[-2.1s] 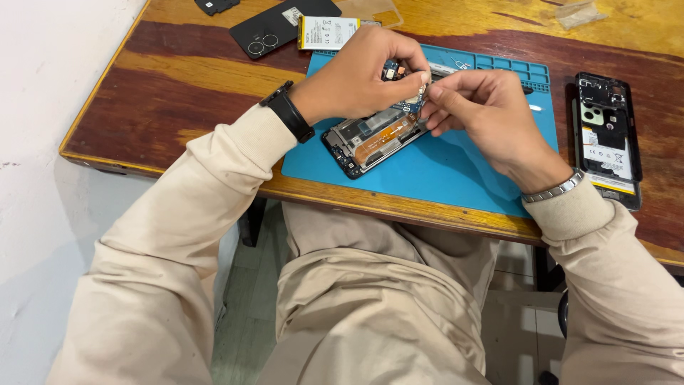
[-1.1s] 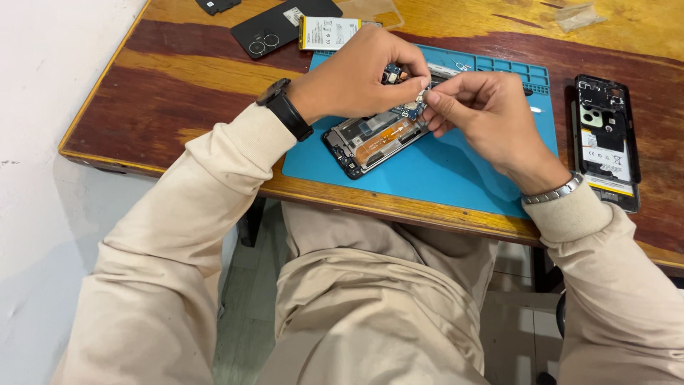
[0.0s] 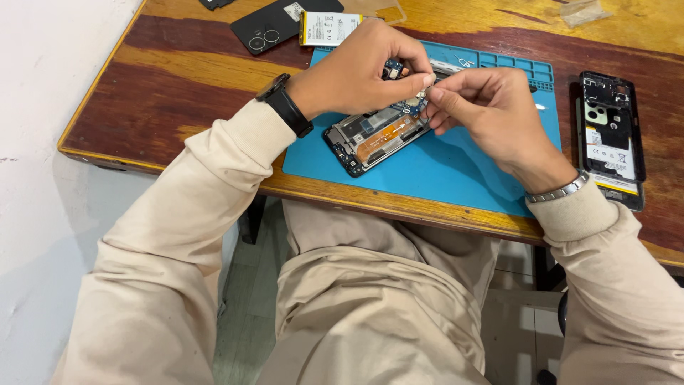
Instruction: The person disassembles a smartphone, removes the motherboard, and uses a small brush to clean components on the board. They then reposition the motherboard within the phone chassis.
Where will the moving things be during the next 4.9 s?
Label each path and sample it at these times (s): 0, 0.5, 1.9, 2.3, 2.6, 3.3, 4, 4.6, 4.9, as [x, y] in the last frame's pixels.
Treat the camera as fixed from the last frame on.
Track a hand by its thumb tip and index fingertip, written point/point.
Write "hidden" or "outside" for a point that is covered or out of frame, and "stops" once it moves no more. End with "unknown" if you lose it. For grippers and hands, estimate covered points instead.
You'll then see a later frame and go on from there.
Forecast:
left hand: [427, 83]/[423, 83] [431, 74]/[421, 81] [431, 75]/[423, 75] [428, 75]/[425, 76] [428, 76]/[425, 77] [434, 75]/[428, 76] [437, 72]/[429, 75] [432, 71]/[423, 77] [425, 78]/[421, 81]

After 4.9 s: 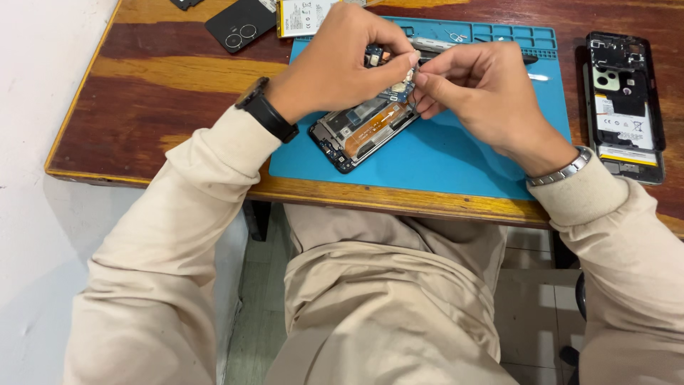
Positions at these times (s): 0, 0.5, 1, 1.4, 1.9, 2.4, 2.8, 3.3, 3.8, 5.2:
blue phone motherboard: [391, 79] [378, 72] [378, 77] [383, 78] [376, 88] [373, 99] [376, 102] [383, 90] [382, 99] [389, 109]
left hand: [408, 61]/[404, 63] [398, 54]/[393, 58] [400, 63]/[390, 66] [399, 60]/[396, 59] [395, 77]/[389, 75] [386, 95]/[386, 94] [392, 99]/[386, 99] [398, 76]/[398, 75] [396, 89]/[395, 87] [401, 103]/[402, 95]
right hand: [422, 76]/[416, 80] [422, 85]/[412, 91] [425, 101]/[415, 111] [424, 86]/[416, 94] [416, 115]/[416, 107] [410, 150]/[398, 132] [405, 143]/[404, 128] [421, 121]/[419, 118] [422, 120]/[417, 115] [425, 104]/[419, 105]

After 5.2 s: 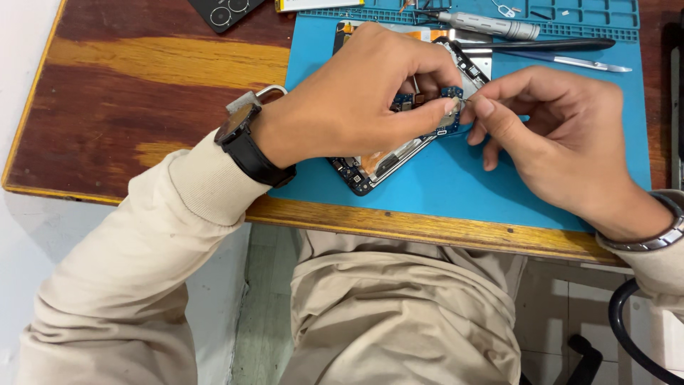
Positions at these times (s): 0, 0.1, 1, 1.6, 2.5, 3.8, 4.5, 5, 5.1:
left hand: [452, 111]/[453, 97] [451, 111]/[452, 97] [453, 111]/[456, 100] [454, 112]/[457, 98] [457, 107]/[459, 102] [448, 113]/[458, 100] [457, 100]/[465, 86] stops
right hand: [482, 106]/[471, 105] [481, 104]/[471, 103] [483, 100]/[471, 100] [481, 103]/[471, 104] [481, 103]/[471, 107] [474, 107]/[468, 106] [478, 96]/[469, 93] [479, 93]/[475, 90] [478, 95]/[474, 89]

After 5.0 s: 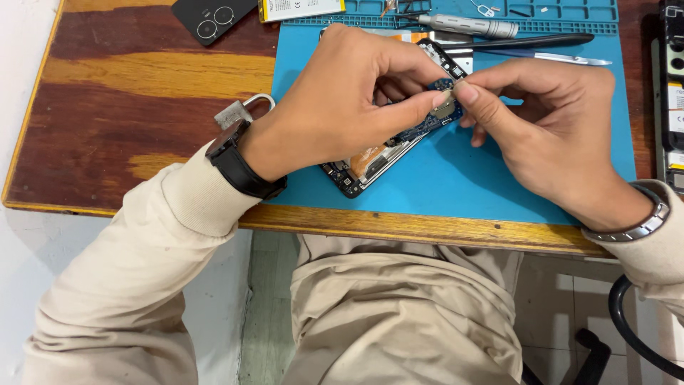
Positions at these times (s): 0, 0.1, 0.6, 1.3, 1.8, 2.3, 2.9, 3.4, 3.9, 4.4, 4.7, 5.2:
blue phone motherboard: [424, 112] [424, 112] [425, 111] [426, 112] [424, 104] [413, 81] [417, 74] [432, 69] [436, 67] [439, 64] [440, 64] [438, 74]
left hand: [439, 97]/[443, 86] [442, 97]/[445, 86] [437, 88]/[443, 80] [444, 90]/[446, 92] [437, 83]/[438, 82] [440, 66]/[452, 37] [441, 59]/[458, 34] [452, 49]/[464, 32] [454, 45]/[466, 32] [459, 43]/[472, 29] [457, 44]/[467, 30] [465, 54]/[488, 33]
right hand: [462, 91]/[458, 88] [462, 93]/[458, 88] [463, 92]/[459, 85] [466, 87]/[462, 90] [466, 84]/[456, 83] [478, 82]/[463, 73] [472, 87]/[457, 86] [481, 81]/[463, 83] [483, 79]/[465, 79] [486, 78]/[468, 81] outside [544, 71]/[543, 40]

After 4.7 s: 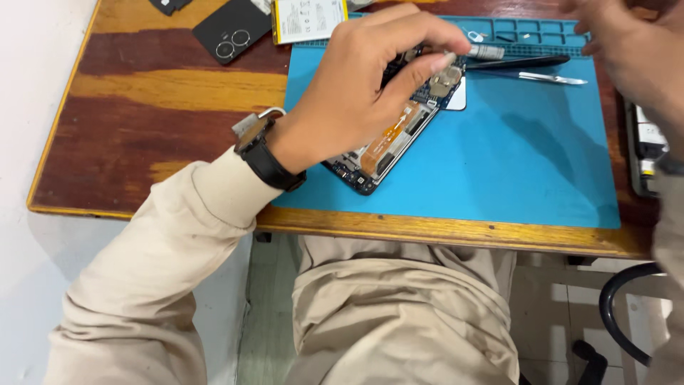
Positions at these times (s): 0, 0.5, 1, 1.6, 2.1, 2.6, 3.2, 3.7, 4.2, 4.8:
blue phone motherboard: [430, 79] [429, 87] [431, 88] [422, 90] [419, 88] [414, 85] [410, 78] [405, 78] stops
small blue-handled brush: [527, 76] [527, 76] [527, 76] [527, 76] [544, 84] [533, 69] [533, 100] stops
long black pry tool: [512, 64] [512, 64] [542, 87] [561, 93] [557, 117] [557, 117] hidden hidden hidden hidden
left hand: [444, 62]/[451, 51] [451, 71]/[469, 54] [460, 101]/[459, 70] [456, 91]/[461, 67] [453, 100]/[453, 71] [446, 91]/[453, 65] [441, 79]/[441, 57] [435, 72]/[429, 53] [431, 60]/[424, 40] [433, 72]/[422, 44]
right hand: [561, 3]/[550, 14] [519, 87]/[516, 61] [530, 98]/[529, 72] [525, 80]/[524, 69] [527, 96]/[522, 74] [503, 82]/[495, 76] [473, 107]/[447, 94] [466, 95]/[445, 78] [462, 101]/[441, 72] [456, 95]/[438, 89]

